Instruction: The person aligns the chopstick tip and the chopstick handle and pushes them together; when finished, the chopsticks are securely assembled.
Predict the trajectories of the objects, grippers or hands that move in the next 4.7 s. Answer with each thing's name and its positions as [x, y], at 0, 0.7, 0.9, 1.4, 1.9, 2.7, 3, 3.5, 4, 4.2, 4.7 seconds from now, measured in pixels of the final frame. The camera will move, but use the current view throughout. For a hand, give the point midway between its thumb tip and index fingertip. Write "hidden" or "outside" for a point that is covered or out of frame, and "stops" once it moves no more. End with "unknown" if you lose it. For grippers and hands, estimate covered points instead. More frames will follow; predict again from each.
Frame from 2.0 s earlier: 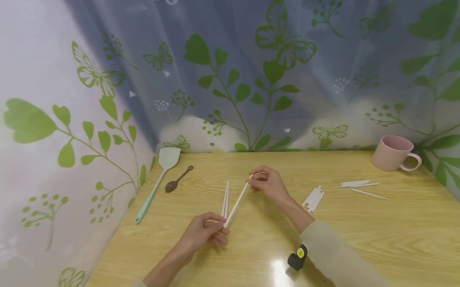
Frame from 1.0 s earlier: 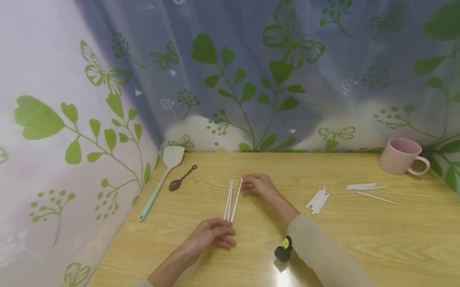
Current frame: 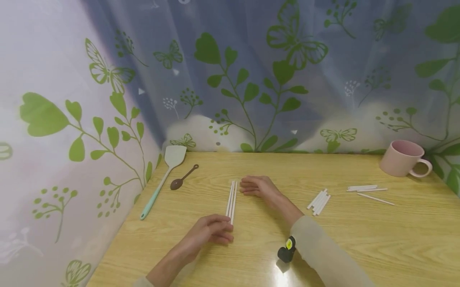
white chopstick handle: hidden hidden hidden [315, 200] [315, 200] [310, 193] [310, 194] [302, 192] [293, 188] [288, 186] [279, 187]
white chopstick tip: [376, 199] [376, 199] [376, 199] [376, 199] [376, 199] [377, 197] [379, 193] [370, 184] [360, 180] [353, 179] [328, 182]
left hand: [229, 217] [245, 203] [258, 196] [286, 190] [309, 193] [305, 193] [300, 193] [297, 191] [292, 186] [290, 185] [282, 186]
right hand: [244, 177] [265, 179] [288, 177] [343, 182] [366, 186] [373, 193] [374, 192] [363, 182] [352, 177] [344, 177] [320, 179]

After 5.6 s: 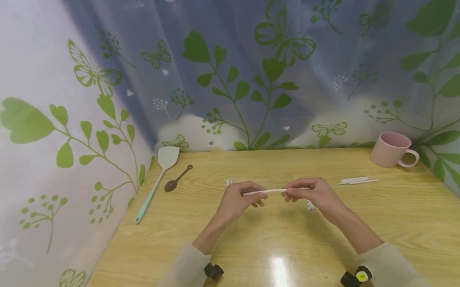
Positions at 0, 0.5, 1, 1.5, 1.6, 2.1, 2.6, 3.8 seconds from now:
white chopstick handle: [258, 192] [254, 193] [255, 194] [256, 193] [256, 193] [253, 195] [252, 196] [238, 218]
white chopstick tip: [289, 189] [287, 190] [287, 190] [288, 189] [288, 189] [285, 187] [276, 183] [237, 192]
left hand: [264, 190] [258, 191] [260, 192] [262, 192] [262, 191] [259, 192] [244, 196] [236, 227]
right hand: [283, 186] [281, 187] [281, 188] [282, 187] [281, 187] [280, 184] [277, 177] [237, 181]

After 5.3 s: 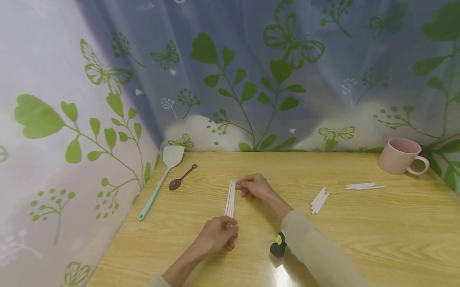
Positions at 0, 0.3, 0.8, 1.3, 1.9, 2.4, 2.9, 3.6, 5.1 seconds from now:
white chopstick handle: hidden hidden hidden [319, 196] [319, 196] [319, 196] [319, 196] [316, 192] [299, 186]
white chopstick tip: [371, 187] [371, 187] [371, 187] [371, 187] [371, 187] [371, 187] [370, 191] [367, 196] [341, 186]
left hand: [238, 222] [238, 219] [250, 201] [262, 189] [280, 185] [300, 186] [309, 190] [309, 192] [297, 185]
right hand: [239, 182] [243, 183] [284, 177] [330, 182] [365, 184] [373, 180] [367, 187] [359, 191] [333, 182]

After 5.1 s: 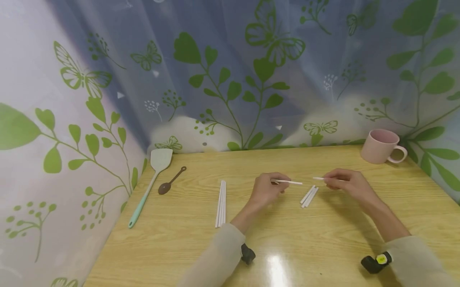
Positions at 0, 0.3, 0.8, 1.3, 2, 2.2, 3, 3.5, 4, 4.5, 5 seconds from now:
white chopstick handle: [288, 182] [277, 180] [263, 184] [253, 182] [251, 179] [251, 179] [253, 181] [252, 182] [252, 183] [250, 183] [254, 181]
white chopstick tip: [326, 179] [318, 177] [303, 175] [288, 178] [283, 175] [283, 175] [284, 175] [282, 176] stops
left hand: [286, 181] [278, 179] [265, 180] [256, 180] [254, 178] [254, 178] [256, 179] [257, 179] [257, 181] [254, 181] [246, 176]
right hand: [320, 176] [309, 174] [295, 173] [282, 176] [278, 174] [276, 174] [275, 176] [273, 177] [272, 179] [270, 179] [273, 176]

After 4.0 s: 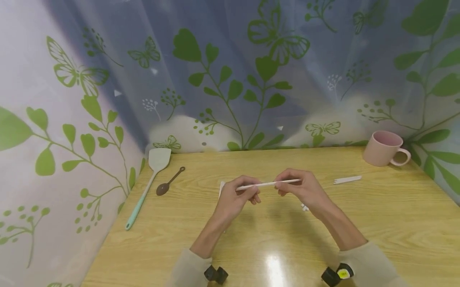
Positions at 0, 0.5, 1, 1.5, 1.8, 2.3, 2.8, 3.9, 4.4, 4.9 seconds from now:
white chopstick handle: [253, 186] [252, 185] [257, 184] [244, 192] [238, 200] [234, 219] [236, 224] [227, 217] [227, 218] [229, 223]
white chopstick tip: [284, 182] [282, 182] [282, 180] [270, 184] [260, 183] [246, 193] [243, 195] [230, 191] [226, 193] [226, 194]
left hand: [258, 184] [255, 183] [247, 179] [234, 189] [230, 201] [231, 220] [233, 225] [230, 223] [231, 223] [239, 217]
right hand: [273, 181] [271, 181] [274, 178] [265, 180] [260, 176] [249, 179] [243, 182] [233, 180] [230, 183] [243, 183]

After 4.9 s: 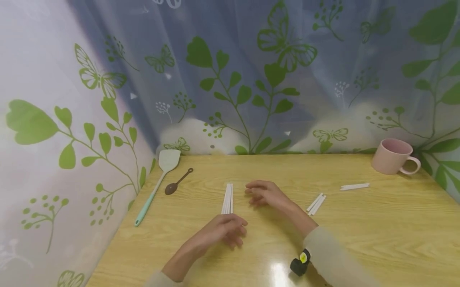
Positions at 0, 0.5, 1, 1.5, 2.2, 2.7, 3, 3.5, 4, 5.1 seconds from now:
white chopstick handle: [314, 202] [314, 202] [314, 202] [314, 202] [314, 199] [314, 198] [312, 197] [305, 194] [294, 192] [251, 193]
white chopstick tip: [355, 188] [355, 188] [355, 188] [355, 188] [354, 191] [355, 200] [358, 201] [358, 194] [341, 187] [299, 187]
left hand: [244, 217] [264, 197] [275, 187] [302, 194] [305, 198] [308, 198] [304, 196] [300, 192] [289, 190] [254, 190]
right hand: [249, 185] [295, 180] [332, 183] [349, 184] [351, 186] [349, 192] [349, 196] [350, 192] [335, 185] [292, 185]

